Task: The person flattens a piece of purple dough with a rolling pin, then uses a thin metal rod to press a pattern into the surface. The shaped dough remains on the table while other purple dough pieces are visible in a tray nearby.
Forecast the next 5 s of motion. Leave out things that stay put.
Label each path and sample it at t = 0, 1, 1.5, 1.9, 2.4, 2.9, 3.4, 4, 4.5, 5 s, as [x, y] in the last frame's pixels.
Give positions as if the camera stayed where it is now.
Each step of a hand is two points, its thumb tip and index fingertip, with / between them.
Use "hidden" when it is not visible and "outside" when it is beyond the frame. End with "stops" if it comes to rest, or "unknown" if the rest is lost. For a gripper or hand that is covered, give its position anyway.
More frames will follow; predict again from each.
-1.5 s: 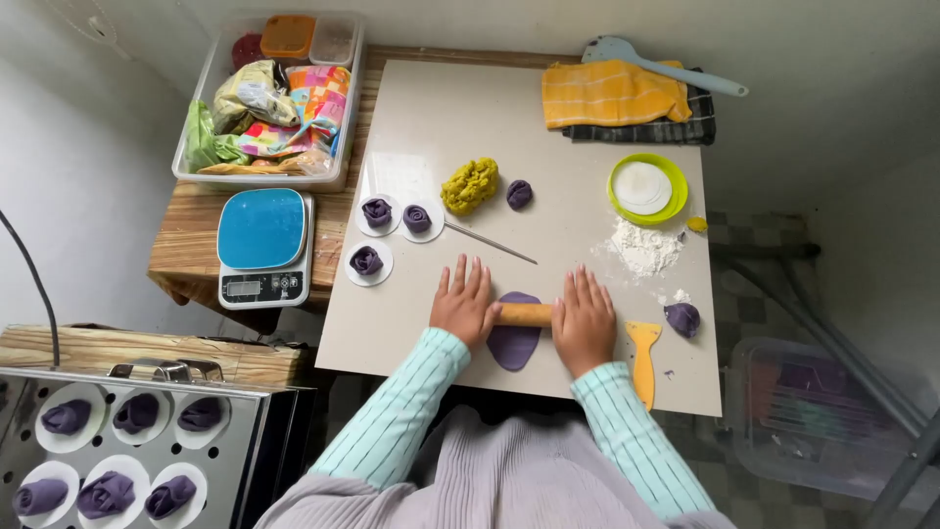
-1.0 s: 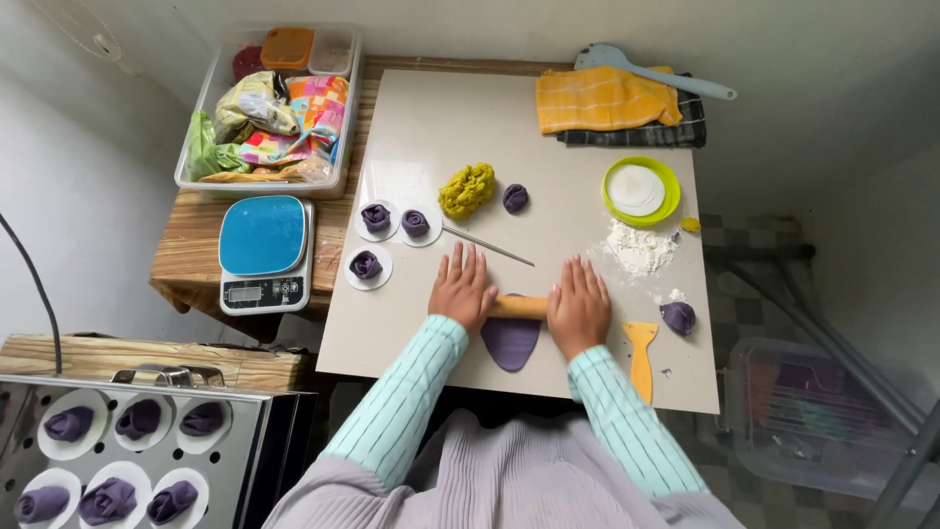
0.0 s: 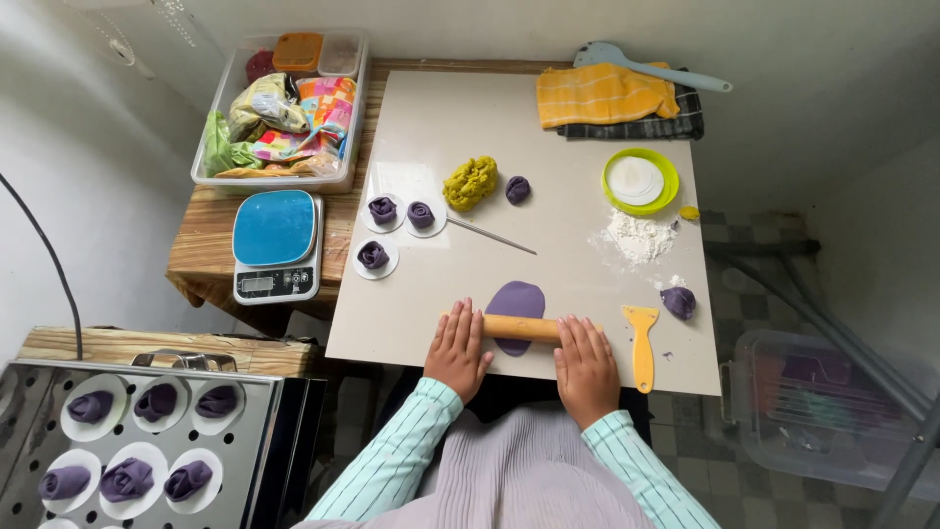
wooden rolling pin: [521, 328] [523, 328] [521, 316] [520, 338] [518, 316] [519, 350] [519, 311] [518, 313] [515, 320] [517, 301]
left hand: [495, 354]/[480, 312] [500, 318]/[487, 283] [500, 288]/[481, 257] [498, 337]/[484, 299] [499, 288]/[480, 260] [490, 371]/[483, 329] [497, 296]/[482, 266] [495, 294]/[483, 266] [495, 319]/[481, 283] [499, 278]/[481, 244]
right hand: [557, 351]/[559, 320] [552, 302]/[566, 278] [555, 280]/[574, 255] [553, 331]/[568, 301] [553, 287]/[575, 255] [551, 369]/[557, 334] [552, 289]/[563, 265] [550, 291]/[562, 264] [547, 314]/[559, 284] [550, 277]/[566, 249]

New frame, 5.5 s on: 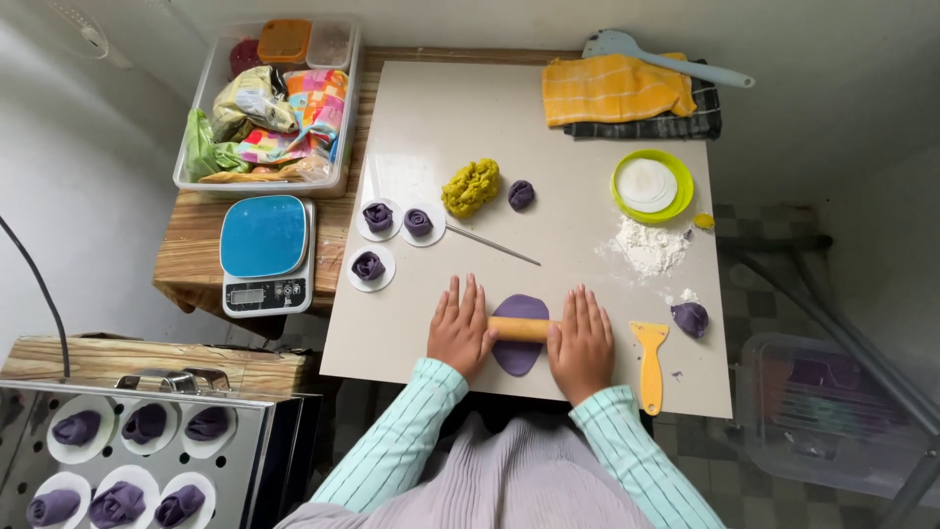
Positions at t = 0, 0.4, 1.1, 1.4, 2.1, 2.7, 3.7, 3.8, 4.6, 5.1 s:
wooden rolling pin: [520, 329] [520, 304] [576, 288] [593, 280] [617, 279] stops
flat piece of purple dough: [519, 335] [516, 336] [520, 337] [520, 337] [512, 337] [511, 339] [509, 349] stops
left hand: [499, 328]/[482, 287] [500, 273]/[475, 242] [521, 364]/[482, 311] [529, 376]/[485, 312] [512, 357]/[485, 313] [511, 355]/[484, 312] [501, 346]/[481, 312] [502, 346]/[481, 312] [496, 343]/[484, 316] [501, 340]/[473, 307]
right hand: [552, 327]/[567, 294] [554, 276]/[568, 250] [588, 332]/[615, 322] [606, 328]/[628, 317] [511, 308]/[507, 297] [510, 304]/[513, 306] [515, 322]/[510, 325] [504, 333]/[501, 310] [497, 322]/[498, 317] [497, 323]/[498, 323]

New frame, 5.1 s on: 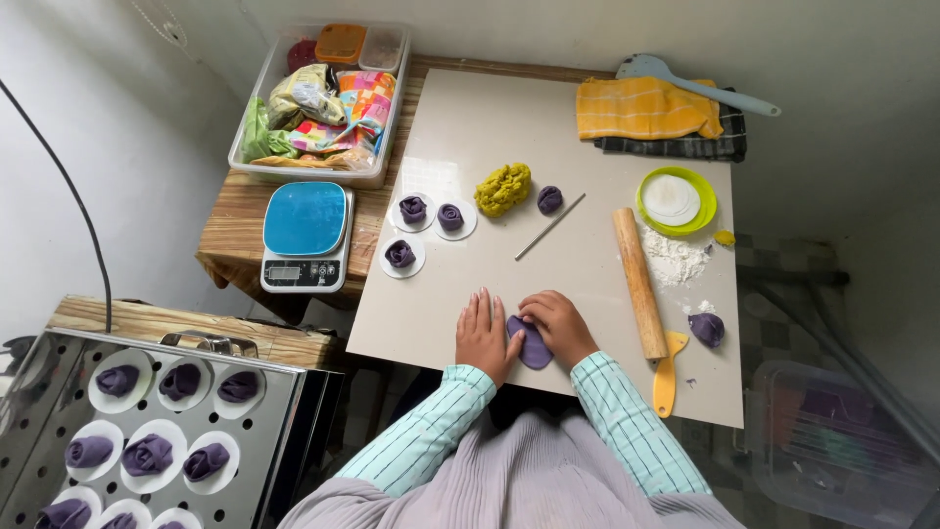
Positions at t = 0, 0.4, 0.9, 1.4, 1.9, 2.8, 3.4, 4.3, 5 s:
flat piece of purple dough: [530, 342] [531, 344] [531, 346] [536, 348] [542, 346] [563, 325] [571, 329] [541, 318] [539, 320]
left hand: [522, 334]/[497, 300] [525, 340]/[504, 304] [524, 338]/[504, 306] [529, 330]/[521, 333] [534, 339]/[529, 334] [571, 347]/[565, 341] [581, 356]/[575, 349] [527, 307]/[515, 295] [531, 331]/[524, 295]
right hand: [521, 315]/[521, 316] [518, 319]/[521, 321] [519, 322]/[520, 326] [526, 331]/[522, 319] [537, 331]/[528, 318] [577, 330]/[542, 305] [573, 322]/[565, 322] [557, 314]/[559, 306] [554, 323]/[552, 300]

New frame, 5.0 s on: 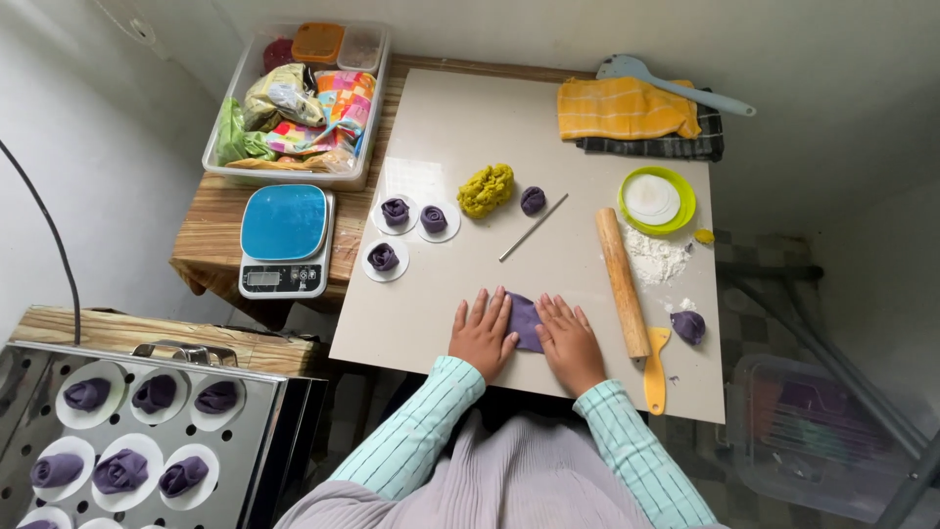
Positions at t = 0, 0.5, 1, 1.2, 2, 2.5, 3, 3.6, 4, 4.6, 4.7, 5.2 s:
thin metal rod: [533, 228] [533, 228] [533, 228] [533, 228] [533, 228] [536, 228] [525, 268] [516, 328] [521, 330] [522, 329] stops
right hand: [538, 326]/[537, 303] [535, 326]/[533, 303] [538, 325]/[537, 304] [538, 324]/[535, 304] [534, 323]/[530, 302] [570, 310]/[570, 296] [570, 308]/[573, 288] [550, 330]/[542, 318] [553, 339]/[545, 333] [539, 357]/[548, 327] [537, 355]/[548, 324] [536, 349]/[549, 317]

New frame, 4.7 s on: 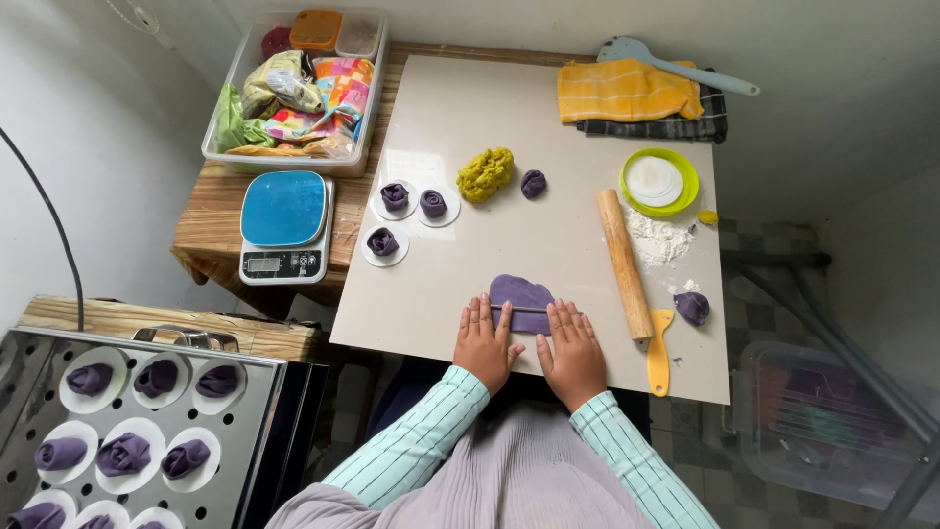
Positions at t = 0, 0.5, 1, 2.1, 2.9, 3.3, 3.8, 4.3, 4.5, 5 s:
thin metal rod: [521, 309] [521, 303] [524, 296] [519, 287] [522, 290] [525, 287] [529, 294] [516, 287] [517, 288] [516, 295]
left hand: [527, 346]/[508, 304] [531, 341]/[508, 296] [537, 328]/[507, 283] [532, 331]/[505, 288] [523, 316]/[494, 278] [516, 310]/[502, 267] [520, 290]/[523, 255] [525, 301]/[500, 258] [524, 302]/[507, 254] [524, 303]/[520, 250]
right hand: [538, 336]/[549, 306] [536, 331]/[549, 299] [537, 319]/[550, 288] [542, 315]/[549, 291] [545, 321]/[547, 303] [547, 324]/[547, 304] [542, 330]/[538, 316] [525, 336]/[519, 314] [526, 335]/[517, 318] [512, 353]/[509, 326]

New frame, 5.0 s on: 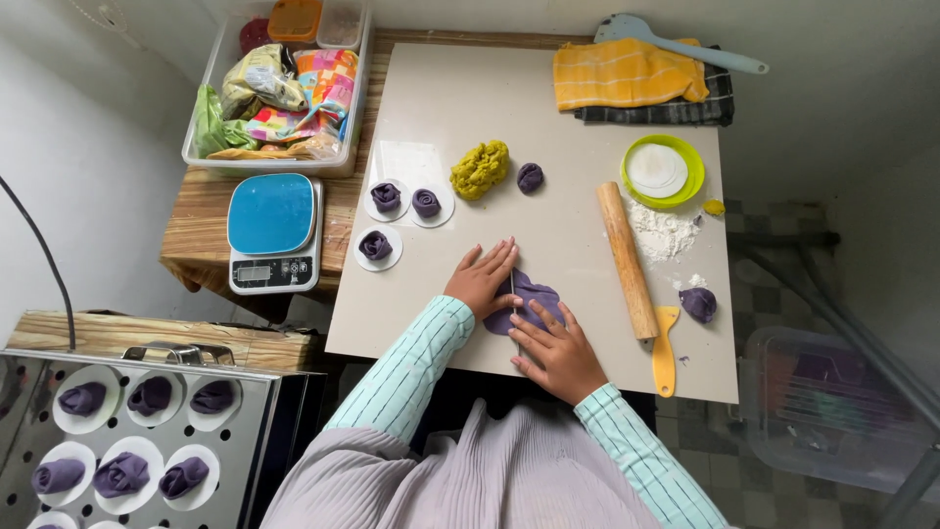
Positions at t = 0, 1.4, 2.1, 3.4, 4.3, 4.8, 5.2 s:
thin metal rod: [514, 301] [522, 302] [526, 300] [533, 311] [545, 306] [548, 310] [543, 292]
left hand: [523, 304]/[518, 249] [532, 305]/[544, 252] [540, 308]/[548, 247] [540, 314]/[556, 252] [557, 321]/[572, 256] [569, 327]/[578, 258] [483, 294]/[477, 260]
right hand: [512, 359]/[508, 332] [509, 356]/[512, 333] [511, 356]/[514, 330] [510, 363]/[525, 330] [525, 348]/[537, 337] [537, 348]/[542, 338] [569, 338]/[560, 321]

